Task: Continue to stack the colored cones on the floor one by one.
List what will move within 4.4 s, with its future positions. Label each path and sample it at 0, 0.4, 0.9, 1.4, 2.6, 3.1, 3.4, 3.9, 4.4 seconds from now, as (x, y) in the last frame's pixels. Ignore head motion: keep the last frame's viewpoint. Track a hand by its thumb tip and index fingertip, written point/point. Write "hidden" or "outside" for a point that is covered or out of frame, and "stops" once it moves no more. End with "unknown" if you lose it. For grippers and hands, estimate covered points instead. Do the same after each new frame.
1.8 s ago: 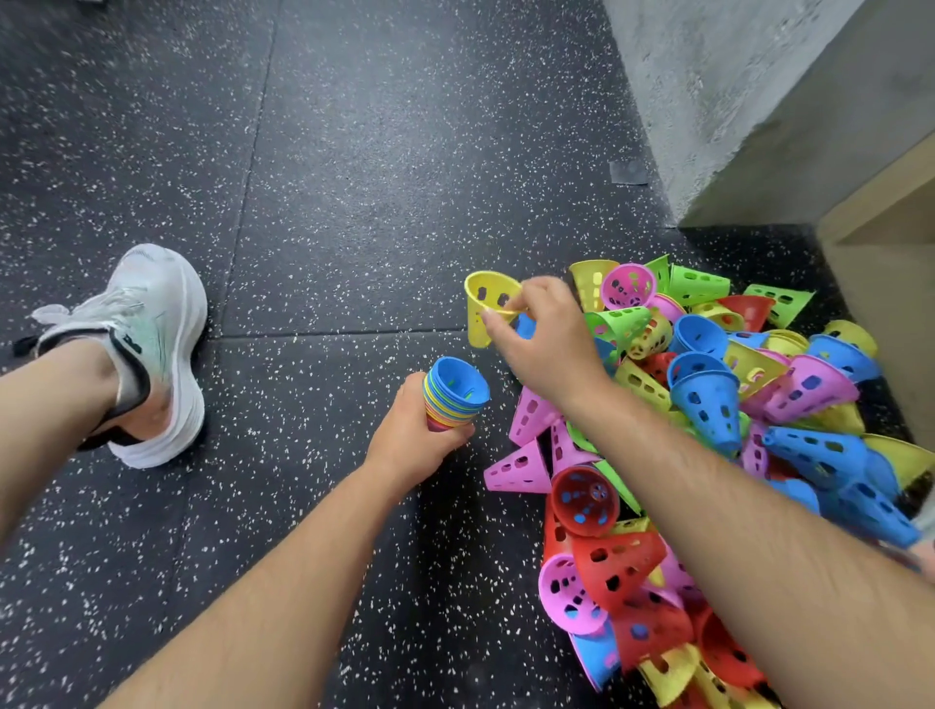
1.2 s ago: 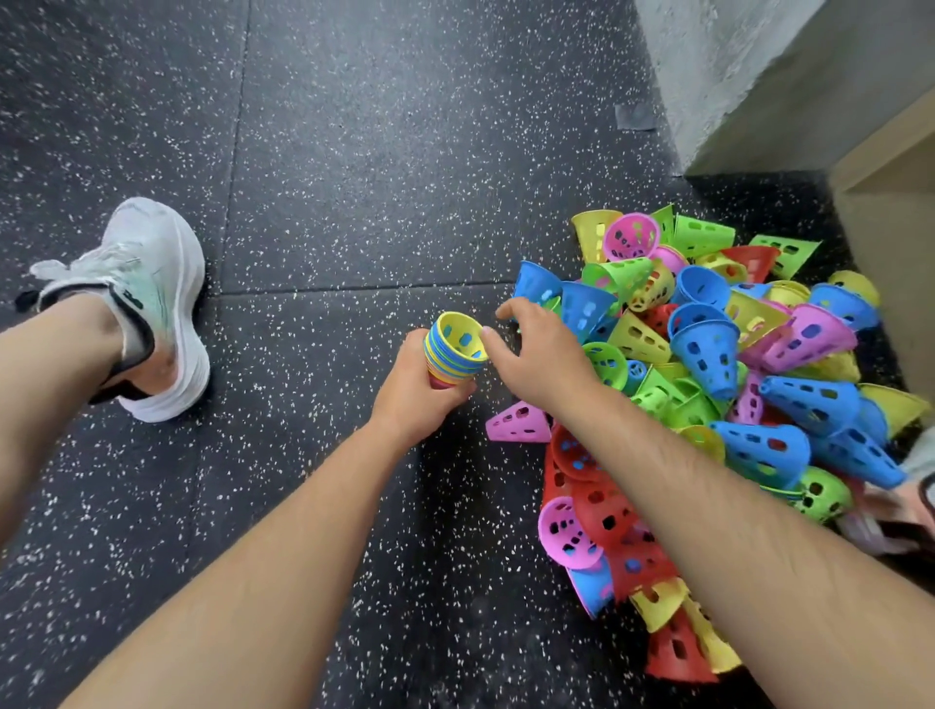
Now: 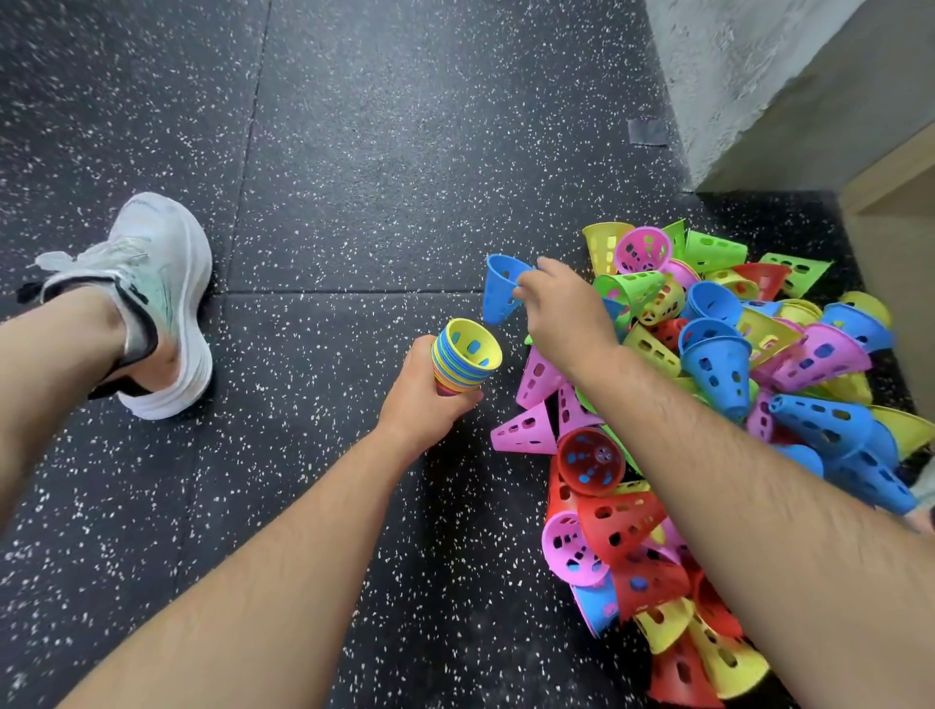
stack of nested colored cones: (462, 361) (465, 387) (501, 451) (534, 535) (513, 549) (498, 542) (412, 500) (371, 462) (448, 476)
yellow perforated cone: (472, 346) (473, 374) hidden hidden hidden hidden hidden hidden hidden
blue perforated cone: (503, 287) (501, 360) (524, 456) (567, 560) (541, 574) (521, 567) (420, 510) (369, 458) (458, 481)
red perforated cone: (617, 526) (617, 526) (617, 526) (577, 482) (592, 497) (427, 464) (430, 399) (462, 324) (493, 401)
left hand: (478, 393)/(451, 354) (480, 422)/(459, 378) (521, 492)/(497, 451) (538, 580)/(522, 559) (525, 588)/(510, 568) (506, 586)/(492, 564) (438, 541)/(404, 505) (393, 496)/(360, 465) (468, 512)/(436, 478)
right hand: (527, 289)/(533, 301) (533, 377)/(526, 366) (581, 461)/(559, 425) (599, 579)/(624, 502) (588, 543)/(622, 475) (559, 521)/(571, 517) (486, 456)/(485, 425) (457, 360)/(449, 336) (520, 412)/(518, 405)

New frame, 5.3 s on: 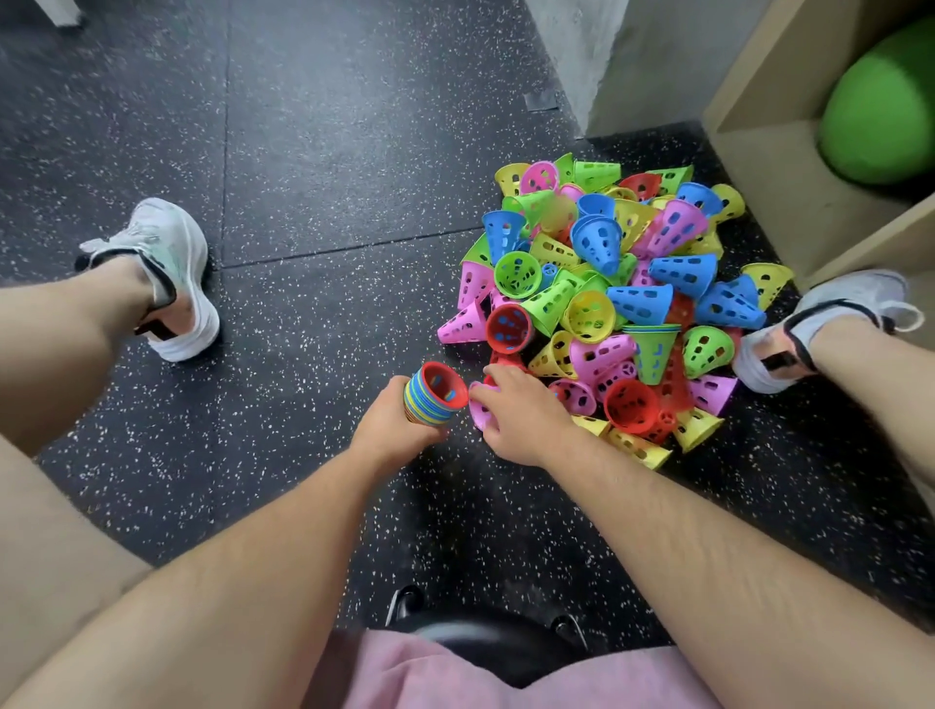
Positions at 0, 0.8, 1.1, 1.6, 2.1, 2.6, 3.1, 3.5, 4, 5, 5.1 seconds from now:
stack of nested colored cones: (431, 398) (419, 391) (425, 387) (417, 367) (413, 365) (414, 365) (415, 354) (422, 316) stops
pink perforated cone: (481, 412) (479, 344) (444, 355) (428, 357) (425, 356) (426, 355) hidden hidden hidden hidden hidden
pink perforated cone: (463, 326) (463, 326) (463, 326) (463, 326) (457, 331) (450, 302) (429, 339) (437, 310) (442, 315) hidden hidden
pink perforated cone: (475, 284) (475, 284) (475, 284) (475, 284) (475, 284) (475, 284) (475, 284) (475, 284) (467, 286) (432, 293) (434, 295)
left hand: (442, 432)/(424, 400) (434, 427)/(411, 398) (441, 423)/(420, 395) (436, 399)/(411, 372) (429, 393)/(404, 366) (430, 392)/(405, 366) (433, 382)/(411, 354) (438, 343)/(416, 310) stops
right hand: (487, 420)/(480, 396) (490, 359)/(494, 355) (464, 362)/(466, 360) (457, 348)/(453, 331) (477, 325)/(474, 309) (474, 301)/(469, 292) (446, 356)/(432, 345) (475, 291)/(471, 282) (481, 273)/(475, 264) (449, 306)/(440, 293) (449, 311)/(442, 296)

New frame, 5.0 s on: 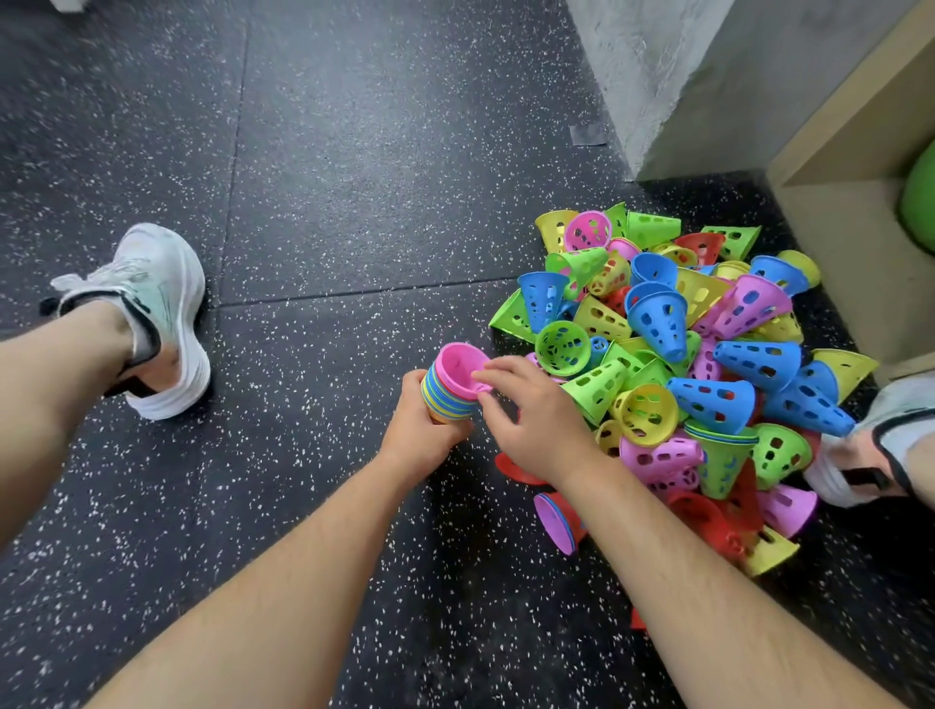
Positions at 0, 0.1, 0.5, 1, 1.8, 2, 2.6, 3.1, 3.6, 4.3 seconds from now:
stack of nested colored cones: (450, 390) (452, 391) (476, 355) (467, 364) (466, 367) (464, 363) (447, 367) (454, 364) (491, 361) (490, 355)
pink perforated cone: (463, 370) (465, 372) (490, 339) (480, 351) (475, 354) hidden hidden hidden hidden hidden
blue perforated cone: (542, 297) (542, 297) (542, 297) (529, 298) (490, 331) (477, 344) (462, 350) (466, 345) hidden hidden
green perforated cone: (513, 316) (513, 316) (513, 316) (513, 316) (513, 316) (513, 316) (491, 329) (498, 300) (510, 339) (505, 333)
left hand: (470, 424)/(439, 382) (469, 423)/(441, 385) (485, 393)/(462, 351) (482, 401)/(456, 360) (482, 402)/(455, 363) (484, 397)/(454, 362) (460, 400)/(433, 365) (471, 398)/(441, 364) (512, 390)/(480, 359) (503, 391)/(475, 361)
right hand: (485, 395)/(475, 376) (485, 400)/(476, 379) (524, 313)/(518, 287) (545, 284)/(536, 272) (514, 339)/(509, 329) (500, 366)/(490, 356) (513, 345)/(501, 339) (515, 326)/(512, 321) (516, 372)/(526, 345) (551, 288)/(562, 272)

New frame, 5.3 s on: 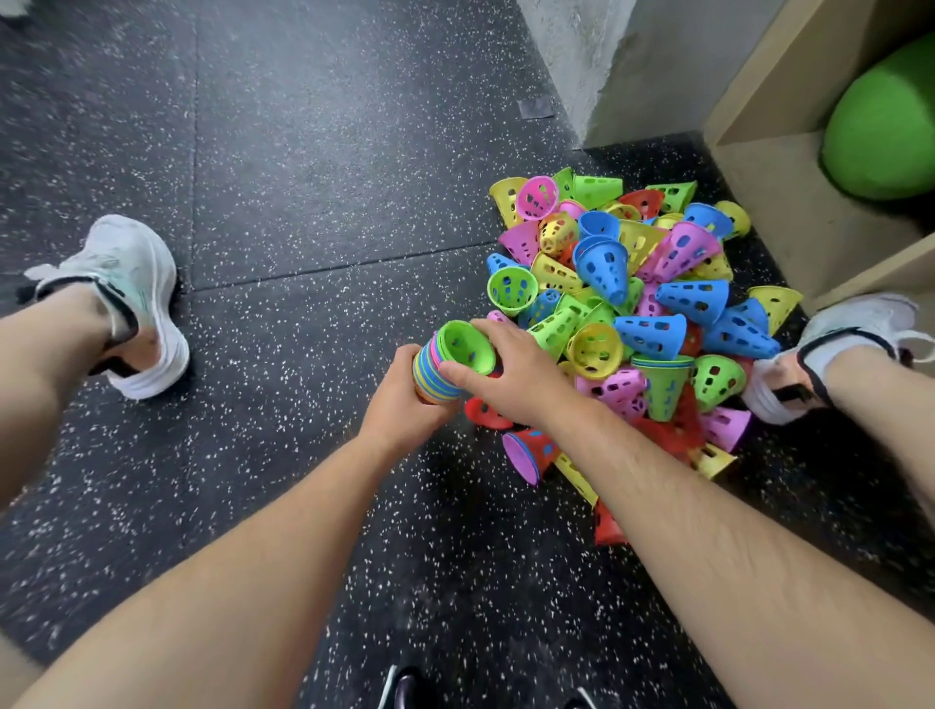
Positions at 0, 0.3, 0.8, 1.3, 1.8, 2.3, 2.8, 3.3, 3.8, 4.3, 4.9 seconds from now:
stack of nested colored cones: (441, 373) (438, 401) (439, 436) (437, 431) (443, 421) (433, 419) (424, 420) (436, 427) (452, 432) (428, 423) (421, 418)
green perforated cone: (465, 348) (456, 383) (458, 420) (465, 398) (462, 402) hidden hidden hidden hidden hidden hidden
nested red, blue and pink cones: (530, 453) (530, 453) (523, 450) (525, 381) (506, 364) (449, 399) (439, 396) (450, 404) hidden hidden hidden
red perforated cone: (485, 414) (485, 414) (485, 414) (485, 414) (485, 414) (485, 414) (485, 414) (525, 382) (479, 404) (446, 395) (439, 392)
nested red and blue cones: (500, 362) (500, 362) (500, 362) (500, 362) (500, 362) (500, 362) (500, 362) (500, 362) (490, 369) stops
left hand: (459, 400)/(433, 365) (450, 437)/(426, 398) (442, 474)/(426, 434) (439, 470)/(426, 429) (456, 461)/(433, 418) (452, 461)/(421, 423) (441, 459)/(412, 422) (446, 466)/(421, 429) (466, 472)/(444, 430) (446, 464)/(418, 426) (435, 458)/(410, 421)
right hand: (444, 370)/(465, 331) (501, 387)/(510, 365) (539, 480)/(524, 451) (527, 395)/(550, 402) (519, 378)/(528, 366) (474, 418)/(478, 385) (481, 433)/(501, 405) (506, 406)/(546, 361) (467, 431)/(481, 379) (485, 407)/(484, 376) (463, 404)/(498, 359)

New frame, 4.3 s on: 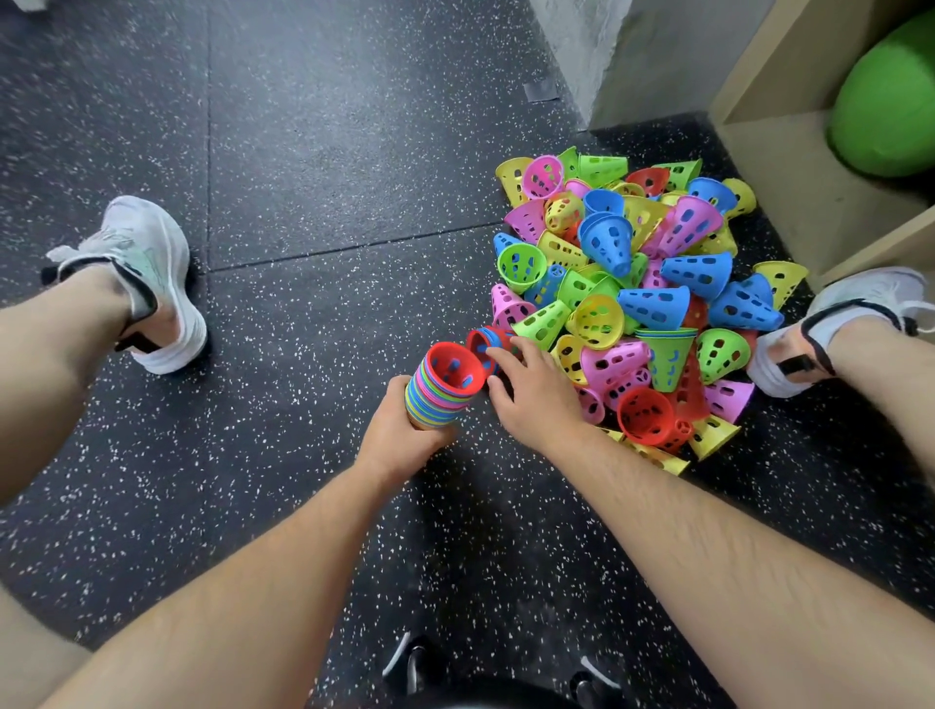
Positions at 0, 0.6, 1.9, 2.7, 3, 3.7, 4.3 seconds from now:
stack of nested colored cones: (437, 392) (431, 388) (461, 377) (460, 378) (461, 380) (495, 354) (504, 263)
green perforated cone: (542, 325) (542, 325) (538, 323) (549, 292) (494, 341) (520, 330) (536, 235)
yellow perforated cone: (596, 320) (596, 320) (596, 320) (596, 320) (596, 320) (583, 309) (580, 231)
left hand: (455, 431)/(427, 396) (444, 426)/(420, 392) (472, 420)/(447, 382) (468, 422)/(445, 385) (474, 424)/(449, 384) (497, 397)/(477, 360) (501, 304)/(488, 270)
right hand: (492, 377)/(491, 348) (471, 376)/(505, 332) (514, 358)/(516, 346) (523, 302)/(567, 280) (480, 354)/(492, 319) (569, 317)/(581, 312) (593, 223)/(598, 234)

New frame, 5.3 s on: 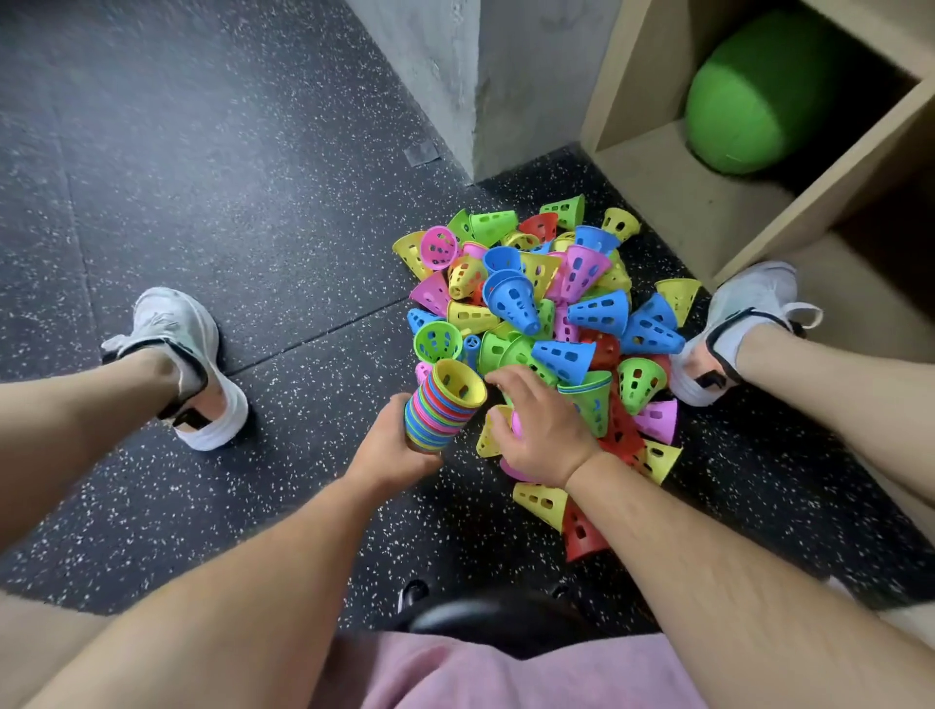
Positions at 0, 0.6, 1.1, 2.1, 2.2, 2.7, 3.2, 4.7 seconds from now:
stack of nested colored cones: (437, 411) (459, 443) (453, 436) (440, 435) (437, 437) (438, 440) (443, 442) (490, 420)
yellow perforated cone: (457, 383) (488, 429) (476, 417) hidden hidden hidden hidden hidden
pink perforated cone: hidden (530, 427) (525, 436) (460, 415) (457, 414) (457, 417) (465, 420) hidden
pink perforated cone: (514, 468) (514, 468) (514, 468) hidden hidden (501, 453) (522, 381) (514, 401)
left hand: (437, 457)/(425, 414) (448, 489)/(452, 435) (445, 481)/(444, 430) (442, 485)/(430, 436) (438, 485)/(426, 437) (436, 488)/(425, 437) (438, 488)/(430, 437) (486, 469)/(471, 419)
right hand: (495, 414)/(489, 383) (522, 453)/(528, 403) (547, 447)/(514, 398) (458, 447)/(473, 401) (469, 446)/(477, 397) (496, 480)/(496, 429) (519, 386)/(548, 350) (559, 378)/(580, 345)

